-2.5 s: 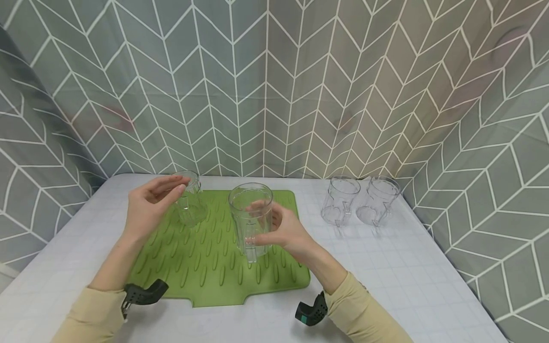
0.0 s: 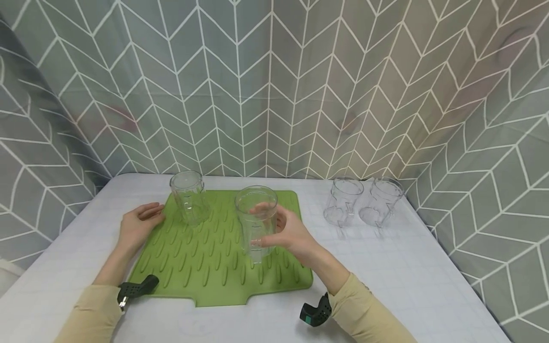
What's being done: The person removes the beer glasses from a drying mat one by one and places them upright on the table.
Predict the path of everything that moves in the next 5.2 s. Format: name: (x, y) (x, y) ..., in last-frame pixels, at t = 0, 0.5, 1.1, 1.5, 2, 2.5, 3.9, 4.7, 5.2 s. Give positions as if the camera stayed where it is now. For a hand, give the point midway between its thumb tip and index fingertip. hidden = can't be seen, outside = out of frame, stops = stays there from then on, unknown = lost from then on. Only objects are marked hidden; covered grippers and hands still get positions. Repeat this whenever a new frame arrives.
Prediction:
clear glass beer mug: (257, 222) (266, 226) (280, 230) (295, 231) (319, 234) (351, 236) (395, 240) (399, 240) (402, 239)
right hand: (251, 227) (261, 230) (274, 233) (289, 234) (314, 237) (347, 238) (396, 240) (399, 241) (403, 240)

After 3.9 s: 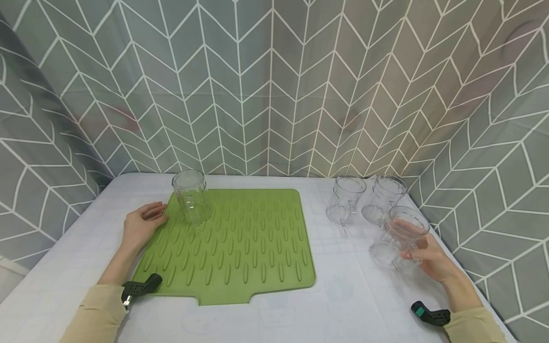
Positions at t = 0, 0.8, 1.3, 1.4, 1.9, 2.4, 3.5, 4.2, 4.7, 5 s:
right hand: (399, 238) (402, 239) (407, 238) (407, 238) (407, 236) (405, 236) (413, 235) (428, 225) (438, 214) (426, 210)

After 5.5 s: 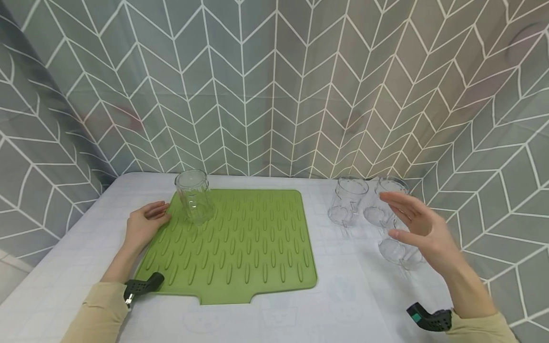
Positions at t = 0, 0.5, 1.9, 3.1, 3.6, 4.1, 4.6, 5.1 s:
right hand: (391, 215) (350, 215) (273, 207) (233, 198) (216, 191) (204, 186) (194, 182) (188, 180)

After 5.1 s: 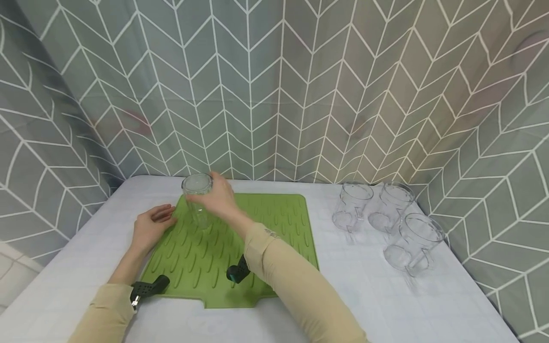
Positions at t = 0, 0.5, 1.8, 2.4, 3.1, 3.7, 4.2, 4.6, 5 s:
clear glass beer mug: (201, 200) (201, 200) (202, 201) (202, 200) (205, 201) (210, 201) (213, 201) stops
right hand: (194, 183) (194, 185) (195, 186) (195, 187) (200, 189) (208, 189) (214, 190) (216, 190) (219, 191)

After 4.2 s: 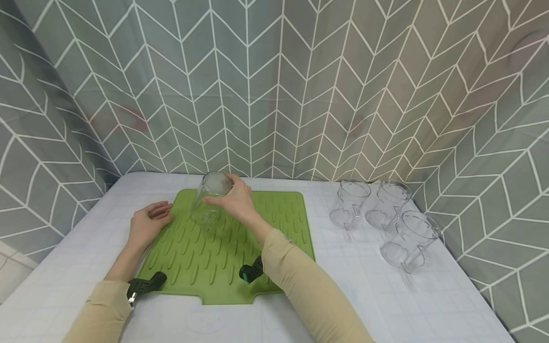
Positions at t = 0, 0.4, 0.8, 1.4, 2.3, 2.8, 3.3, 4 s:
clear glass beer mug: (211, 198) (212, 198) (215, 199) (219, 200) (226, 201) (229, 201) (230, 202) (233, 202)
right hand: (211, 187) (214, 187) (217, 188) (223, 191) (235, 195) (239, 197) (241, 199) (245, 201)

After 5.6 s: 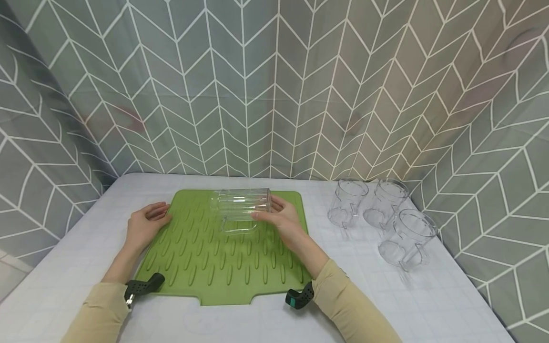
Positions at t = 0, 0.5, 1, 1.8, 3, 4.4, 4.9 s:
clear glass beer mug: (241, 205) (241, 205) (245, 207) (260, 209) (269, 214) stops
left hand: (163, 210) (163, 210) (163, 210) (163, 210) (163, 209) (197, 203) (219, 213)
right hand: (257, 205) (258, 205) (261, 207) (278, 211) (286, 217) stops

